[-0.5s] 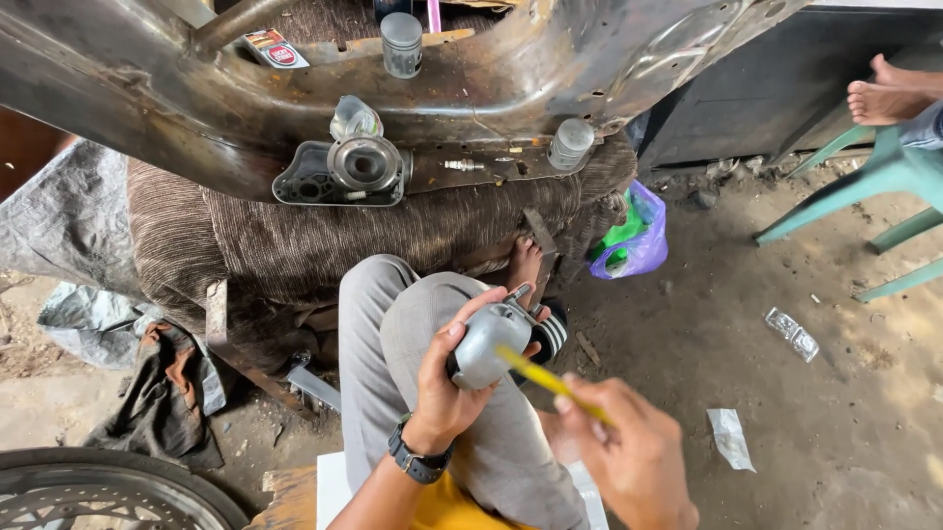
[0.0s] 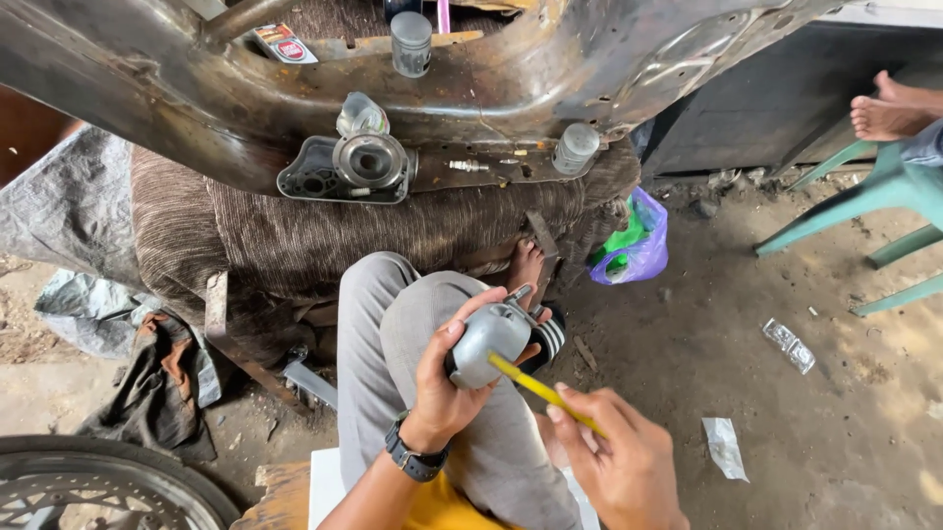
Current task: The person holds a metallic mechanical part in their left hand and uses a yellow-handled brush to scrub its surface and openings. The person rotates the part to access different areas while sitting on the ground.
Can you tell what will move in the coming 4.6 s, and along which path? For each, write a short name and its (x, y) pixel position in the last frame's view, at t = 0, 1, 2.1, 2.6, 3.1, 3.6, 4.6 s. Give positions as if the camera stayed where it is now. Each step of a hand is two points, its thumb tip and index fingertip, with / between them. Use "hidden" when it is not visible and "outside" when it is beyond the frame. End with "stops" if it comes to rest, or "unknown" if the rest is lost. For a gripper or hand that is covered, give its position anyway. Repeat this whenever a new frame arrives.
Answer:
yellow-handled brush: (547, 393) (570, 377) (568, 375) (546, 388) (548, 391) (565, 376) (547, 389)
right hand: (556, 417)/(558, 393) (575, 396)/(577, 383) (568, 396)/(574, 382) (552, 414)/(556, 399) (551, 415)/(556, 398) (568, 398)/(575, 383) (558, 415)/(561, 402)

